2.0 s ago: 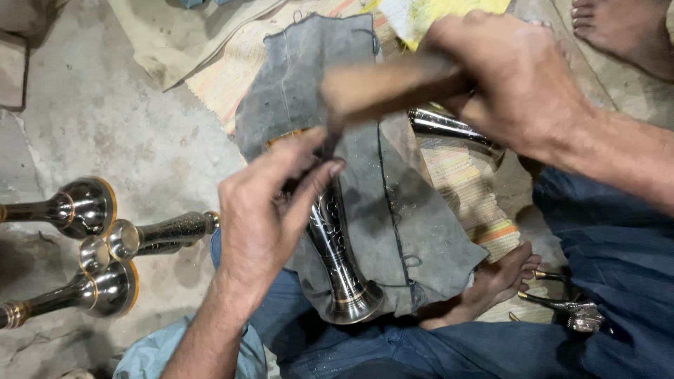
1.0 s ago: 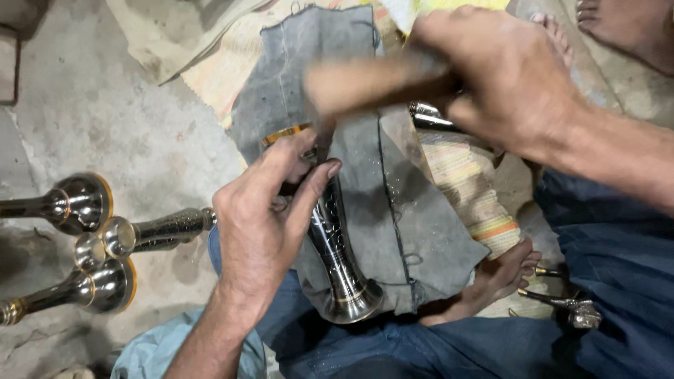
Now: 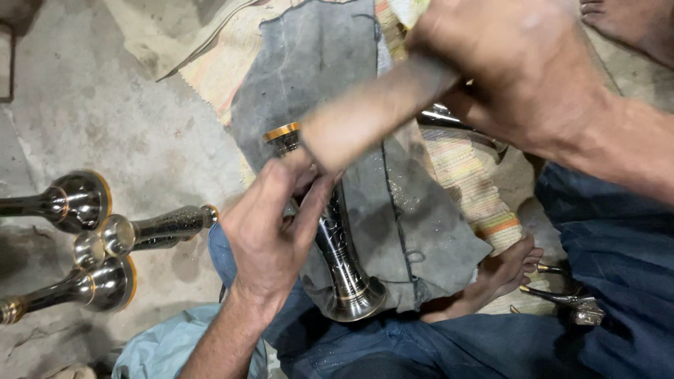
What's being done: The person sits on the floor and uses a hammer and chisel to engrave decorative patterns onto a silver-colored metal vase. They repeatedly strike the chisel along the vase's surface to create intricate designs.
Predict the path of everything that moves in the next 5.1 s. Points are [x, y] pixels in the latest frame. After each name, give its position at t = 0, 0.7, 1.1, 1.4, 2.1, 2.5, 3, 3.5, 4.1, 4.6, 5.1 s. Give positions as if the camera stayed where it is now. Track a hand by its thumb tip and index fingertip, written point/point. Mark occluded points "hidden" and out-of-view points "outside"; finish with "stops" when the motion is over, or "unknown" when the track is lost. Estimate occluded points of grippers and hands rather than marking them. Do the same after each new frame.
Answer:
wooden mallet stick: [405, 95] [426, 60] [330, 124] [361, 104] [340, 126] [342, 123] [371, 58] [408, 73] [409, 66] [393, 83] [331, 121]
small metal chisel: [310, 174] [312, 139] [225, 196] [245, 190] [258, 186] [257, 182] [312, 149] [313, 155] [321, 159] [311, 166] [234, 190]
left hand: [328, 179]/[309, 151] [321, 161]/[303, 132] [237, 195]/[223, 179] [254, 193]/[242, 171] [273, 189]/[257, 167] [271, 185]/[255, 163] [321, 171]/[300, 133] [321, 178]/[308, 132] [323, 187]/[311, 144] [320, 190]/[305, 150] [255, 191]/[237, 174]
right hand: [424, 79]/[425, 52] [420, 77]/[431, 38] [333, 183]/[313, 105] [363, 171]/[343, 103] [345, 188]/[324, 110] [344, 187]/[323, 106] [373, 115]/[362, 43] [419, 65]/[408, 39] [434, 67]/[416, 36] [418, 74]/[401, 42] [335, 177]/[320, 91]

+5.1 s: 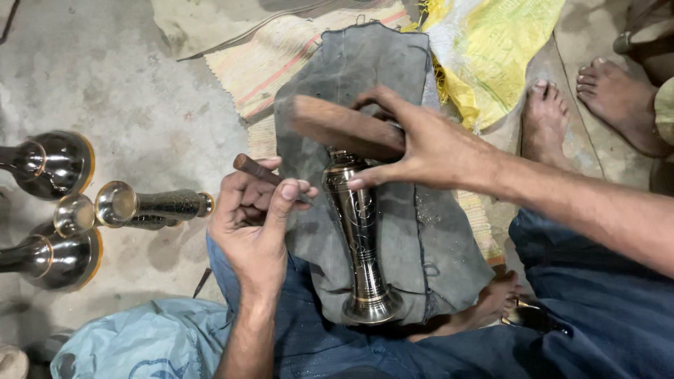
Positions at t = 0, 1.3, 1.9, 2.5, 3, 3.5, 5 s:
wooden mallet stick: [369, 135] [448, 118] [363, 106] [364, 99] [459, 142] [500, 148] [349, 150]
small metal chisel: [272, 179] [349, 173] hidden hidden [369, 194] [384, 202] [263, 181]
left hand: [292, 183]/[277, 164] [352, 186]/[355, 150] [326, 177]/[314, 168] [339, 192]/[338, 170] [359, 206]/[372, 167] [363, 213]/[388, 181] [284, 186]/[269, 166]
right hand: [365, 186]/[361, 105] [469, 100]/[464, 68] [409, 88]/[402, 50] [401, 90]/[405, 52] [475, 112]/[483, 96] [484, 104]/[494, 87] [357, 206]/[354, 126]

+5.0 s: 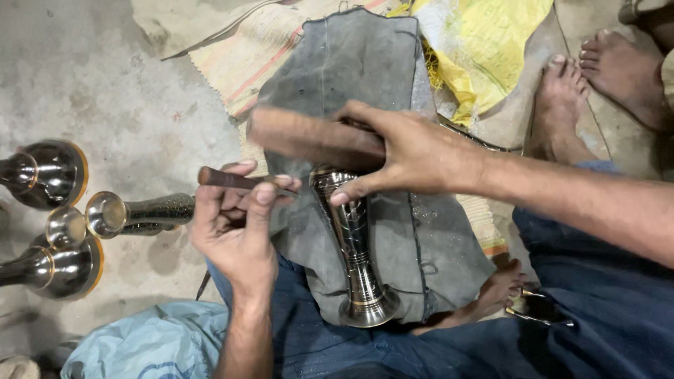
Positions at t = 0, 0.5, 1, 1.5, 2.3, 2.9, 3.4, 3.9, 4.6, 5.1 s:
wooden mallet stick: [337, 144] [426, 78] [462, 132] [462, 96] [364, 106] [357, 108] [465, 110] [480, 134] [493, 143] [624, 12]
small metal chisel: [246, 183] [352, 162] [376, 181] [369, 174] hidden hidden [367, 176] [394, 186] [386, 200] [230, 196]
left hand: [270, 187]/[252, 168] [354, 189]/[349, 150] [367, 200]/[379, 159] [356, 199]/[357, 159] [338, 191]/[329, 167] [332, 188]/[309, 180] [367, 200]/[364, 157] [381, 209]/[394, 173] [375, 219]/[387, 183] [247, 199]/[236, 181]
right hand: [348, 203]/[341, 118] [433, 114]/[420, 65] [448, 102]/[469, 76] [446, 84]/[458, 62] [415, 94]/[395, 35] [407, 68]/[399, 43] [442, 105]/[457, 78] [461, 114]/[473, 90] [467, 108]/[477, 89] [575, 30]/[578, 10]

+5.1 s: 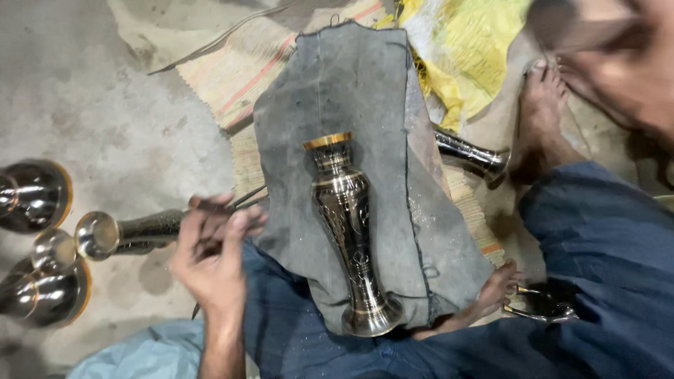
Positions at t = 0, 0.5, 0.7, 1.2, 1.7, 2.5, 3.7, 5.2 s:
wooden mallet stick: [590, 23] outside outside [646, 161] [645, 159] [660, 161] hidden [413, 186]
small metal chisel: [223, 211] [185, 273] [202, 272] [248, 267] hidden hidden hidden hidden
engraved metal vase with gold rim: [350, 232] [350, 232] [350, 232] [350, 232] [350, 232] [214, 163] [309, 170] [283, 162]
gray cloth-covered work support: [371, 184] [371, 184] [371, 184] [371, 184] [373, 186] [247, 143] [318, 154] [287, 145]
left hand: [240, 213]/[228, 196] [191, 246]/[172, 245] [212, 235]/[192, 232] [254, 256]/[243, 238] [320, 170]/[330, 160] [211, 109]/[260, 94] [349, 173]/[344, 131] [259, 190]/[272, 175]
right hand: [547, 41]/[549, 22] [553, 34]/[562, 31] [553, 38]/[565, 37] [606, 164]/[628, 159] [602, 160]/[600, 178] [577, 166]/[583, 178] [580, 343]/[586, 370] [360, 181]/[375, 161]

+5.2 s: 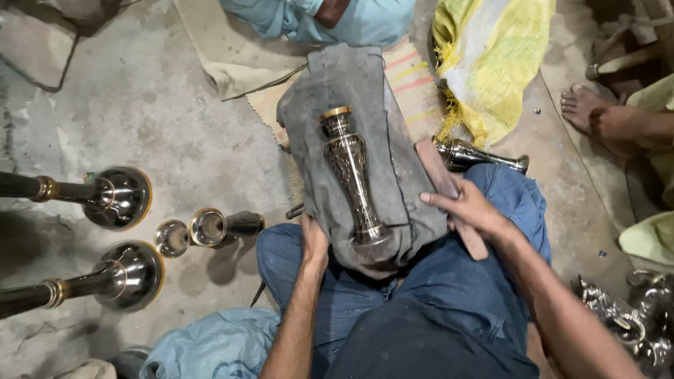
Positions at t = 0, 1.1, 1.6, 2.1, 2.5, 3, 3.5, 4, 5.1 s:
wooden mallet stick: [451, 198] [388, 160] [430, 148] [457, 160] [453, 138] [391, 157] [417, 146] [451, 175] [400, 156]
small metal chisel: hidden [327, 192] [373, 178] [386, 176] [375, 176] [372, 177] [370, 177] [393, 184] hidden
engraved metal vase with gold rim: [352, 176] [373, 212] stops
gray cloth-covered work support: [356, 163] [391, 187] stops
left hand: [318, 198]/[325, 187] [327, 192]/[329, 181] [382, 193]/[375, 167] [387, 196]/[386, 169] [380, 191]/[375, 167] [364, 190]/[349, 187] [378, 191]/[368, 169] [394, 196]/[394, 174] [363, 201]/[350, 183]
right hand: [410, 193]/[416, 178] [361, 188]/[372, 129] [416, 177]/[438, 139] [456, 176]/[464, 144] [457, 164]/[467, 140] [418, 137]/[423, 125] [442, 153]/[449, 131] [461, 183]/[473, 170] [433, 156]/[433, 136]

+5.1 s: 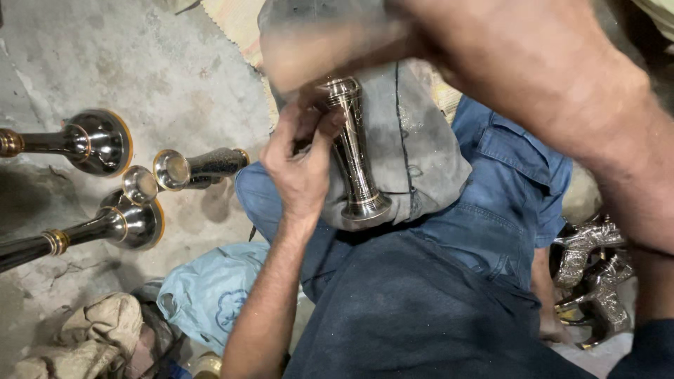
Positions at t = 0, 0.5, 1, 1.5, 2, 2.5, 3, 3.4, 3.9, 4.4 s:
wooden mallet stick: [363, 47] [329, 79] [338, 83] [419, 27] [440, 74] [453, 84] [401, 149] [402, 134] [405, 133] [409, 132]
small metal chisel: hidden hidden hidden [339, 103] [365, 104] [376, 106] [390, 199] hidden hidden hidden
left hand: [333, 120]/[314, 98] [327, 126]/[314, 130] [329, 129]/[306, 126] [353, 118]/[337, 92] [371, 120]/[368, 99] [381, 125]/[385, 92] [415, 189]/[405, 170] [439, 213]/[424, 171] [442, 210]/[428, 174] [446, 209]/[435, 174]
right hand: [415, 41]/[410, 5] [366, 46]/[364, 21] [389, 38]/[395, 37] [444, 54]/[454, 22] [468, 84]/[479, 66] [451, 117]/[473, 78] [483, 170]/[467, 155] [594, 179]/[595, 173] [559, 271]/[565, 221] outside

